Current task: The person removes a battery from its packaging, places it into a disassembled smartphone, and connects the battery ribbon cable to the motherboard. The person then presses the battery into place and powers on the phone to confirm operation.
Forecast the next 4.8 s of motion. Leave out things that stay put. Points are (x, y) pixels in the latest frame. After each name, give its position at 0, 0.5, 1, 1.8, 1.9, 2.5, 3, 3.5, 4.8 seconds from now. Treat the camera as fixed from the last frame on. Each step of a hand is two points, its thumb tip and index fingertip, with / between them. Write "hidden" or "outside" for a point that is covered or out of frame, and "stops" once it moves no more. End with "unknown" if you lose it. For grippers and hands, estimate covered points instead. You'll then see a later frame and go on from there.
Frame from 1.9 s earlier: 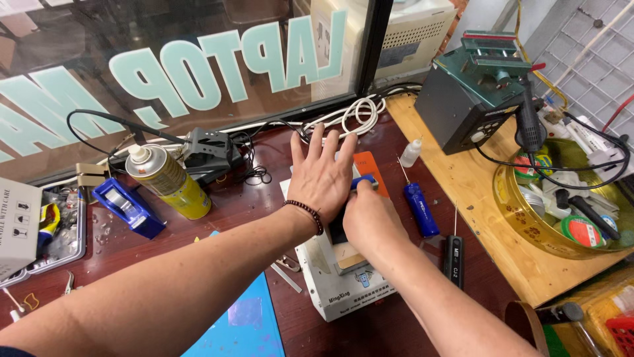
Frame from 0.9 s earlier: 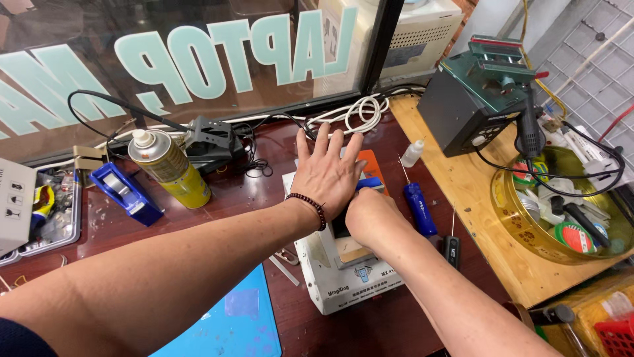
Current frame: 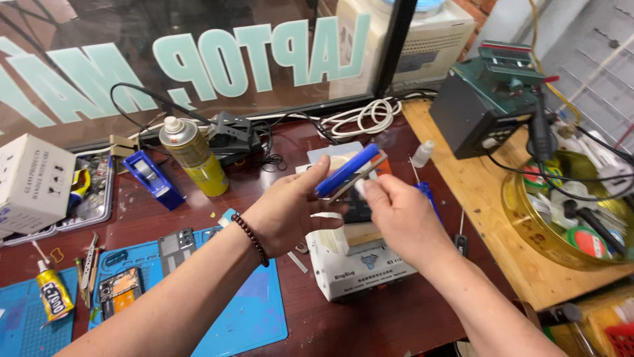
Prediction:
blue hand roller with white handle: (351, 174) (189, 230) (131, 203) (135, 197) stops
black phone battery: (357, 206) (357, 206) (357, 206) (357, 206) (357, 206) (349, 183) (352, 175) (349, 175) (328, 130)
left hand: (320, 167)/(334, 177) (177, 233)/(187, 238) (115, 205)/(105, 210) (249, 186)/(248, 181) (287, 192)/(289, 189) (334, 191)/(330, 197) (340, 189)/(329, 193) (337, 189)/(329, 190) (320, 149)/(326, 143)
right hand: (367, 184)/(369, 200) (339, 169)/(336, 169) (285, 179)/(284, 181) (379, 164)/(376, 167) (377, 171)/(375, 173) (355, 182)/(356, 186) (350, 189)/(357, 183) (360, 174)/(360, 175) (351, 141)/(344, 147)

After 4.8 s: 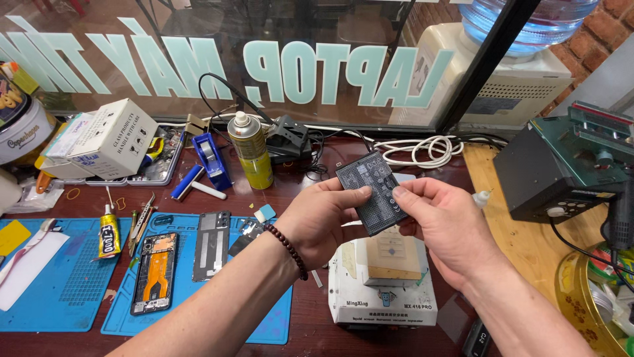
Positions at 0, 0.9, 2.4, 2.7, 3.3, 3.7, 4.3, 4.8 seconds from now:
black phone battery: (373, 192) (374, 196) (387, 192) (380, 194) (405, 197) (388, 198) (271, 214) (252, 210)
opened smartphone with orange flex cable: (155, 274) (155, 274) (155, 274) (155, 274) (155, 274) (155, 274) (155, 274) (171, 268)
left hand: (366, 190)/(374, 185) (371, 181)/(376, 184) (348, 174)/(372, 190) (350, 180)/(369, 190) (392, 176)/(398, 190) (370, 181)/(378, 194) (252, 201)/(254, 207) (154, 262)/(144, 265)
right hand: (400, 189)/(391, 192) (392, 185)/(386, 198) (414, 180)/(399, 180) (406, 184)/(393, 183) (420, 187)/(406, 187) (406, 191)/(391, 193) (282, 201)/(280, 207) (268, 196)/(264, 204)

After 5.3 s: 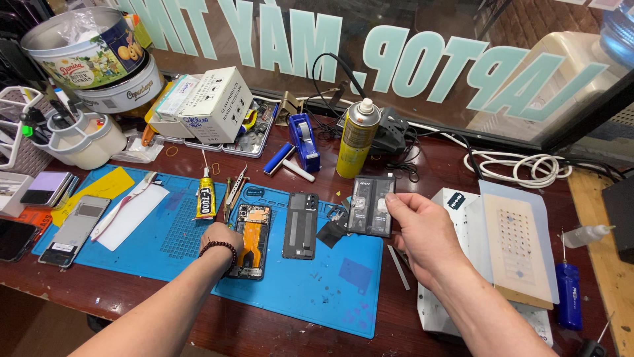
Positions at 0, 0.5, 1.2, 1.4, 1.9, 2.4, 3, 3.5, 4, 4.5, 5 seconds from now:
black phone battery: (371, 206) (428, 188) (591, 224) (613, 238) (592, 247) (570, 255) (508, 217) (495, 242) (495, 247) stops
opened smartphone with orange flex cable: (250, 241) (275, 226) (485, 237) (508, 244) (498, 247) (497, 251) (520, 255) stops
left hand: (236, 235)/(227, 238) (251, 220)/(261, 220) (437, 216)/(441, 218) (458, 221)/(462, 225) (465, 228)/(459, 229) (460, 229)/(454, 237) (480, 213)/(486, 215) (472, 239)/(469, 236) (474, 244)/(470, 241) (474, 248)/(469, 247) (476, 252)/(465, 230)
right hand: (390, 196)/(381, 202) (457, 182)/(444, 185) outside/(614, 225) outside (633, 252)/(616, 251) (609, 257)/(589, 259) (536, 211)/(520, 213) (517, 244)/(514, 231) (517, 249)/(516, 240) (514, 250)/(511, 238) (508, 252)/(508, 240)

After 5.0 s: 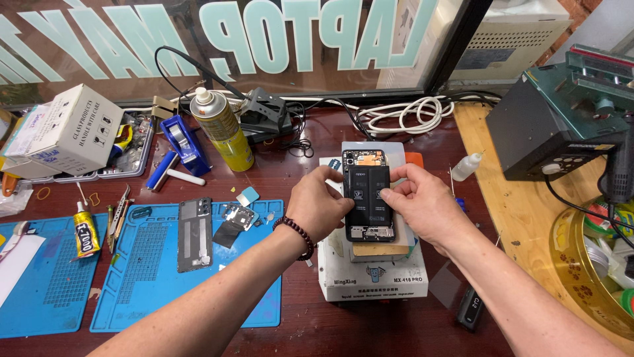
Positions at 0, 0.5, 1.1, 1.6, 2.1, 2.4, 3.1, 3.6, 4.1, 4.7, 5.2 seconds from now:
left hand: (351, 203)/(343, 185) (352, 212)/(340, 164) (352, 211)/(335, 166) (352, 211)/(338, 177) (353, 212)/(339, 178) (353, 213)/(338, 178) (353, 213)/(356, 183) stops
right hand: (382, 195)/(384, 183) (383, 196)/(386, 180) (382, 195)/(386, 179) (381, 195)/(388, 180) (382, 198)/(388, 180) (383, 198)/(390, 182) (387, 188)/(393, 173) (387, 187)/(383, 169) (381, 183)/(390, 166) (380, 180)/(380, 167) (382, 184)/(386, 169)

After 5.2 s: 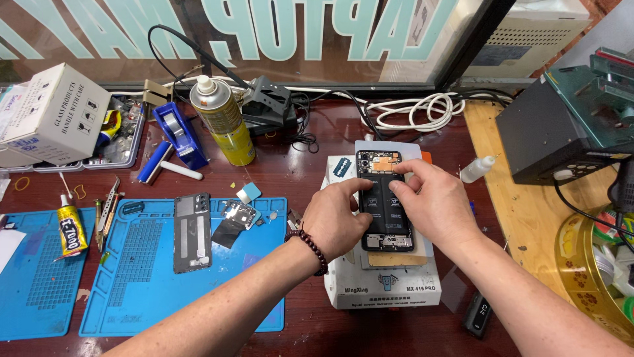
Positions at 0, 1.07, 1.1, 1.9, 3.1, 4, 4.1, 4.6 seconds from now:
left hand: (367, 217)/(369, 184) (373, 222)/(374, 187) (372, 223)/(374, 187) (373, 221)/(374, 185) (362, 200)/(359, 176) (369, 183)/(385, 170) (378, 185)/(394, 174) (372, 186)/(391, 178)
right hand: (394, 187)/(398, 171) (399, 191)/(399, 172) (399, 190)/(399, 172) (396, 169)/(405, 173) (407, 185)/(411, 185) (403, 186)/(408, 189) stops

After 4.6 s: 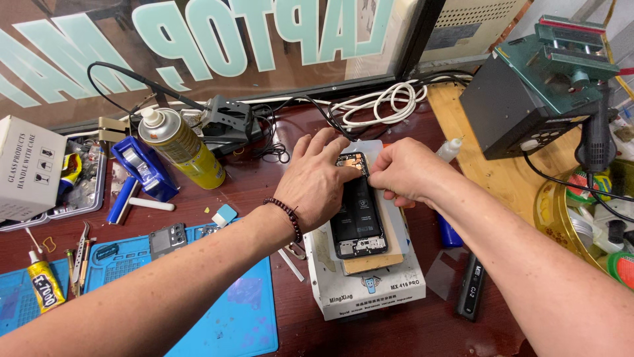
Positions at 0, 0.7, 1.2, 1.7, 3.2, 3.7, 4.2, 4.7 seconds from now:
left hand: (339, 186)/(357, 174) (328, 175)/(345, 163) (325, 174)/(337, 163) (335, 182)/(347, 170) (325, 181)/(336, 170) (324, 185)/(334, 172) (343, 194)/(335, 171) (344, 196)/(339, 173)
right hand: (373, 182)/(376, 182) (375, 183)/(365, 170) (374, 183)/(361, 173) (370, 177)/(362, 169) (370, 186)/(360, 174) (370, 186)/(361, 177) (365, 182)/(361, 167) (364, 170)/(366, 172)

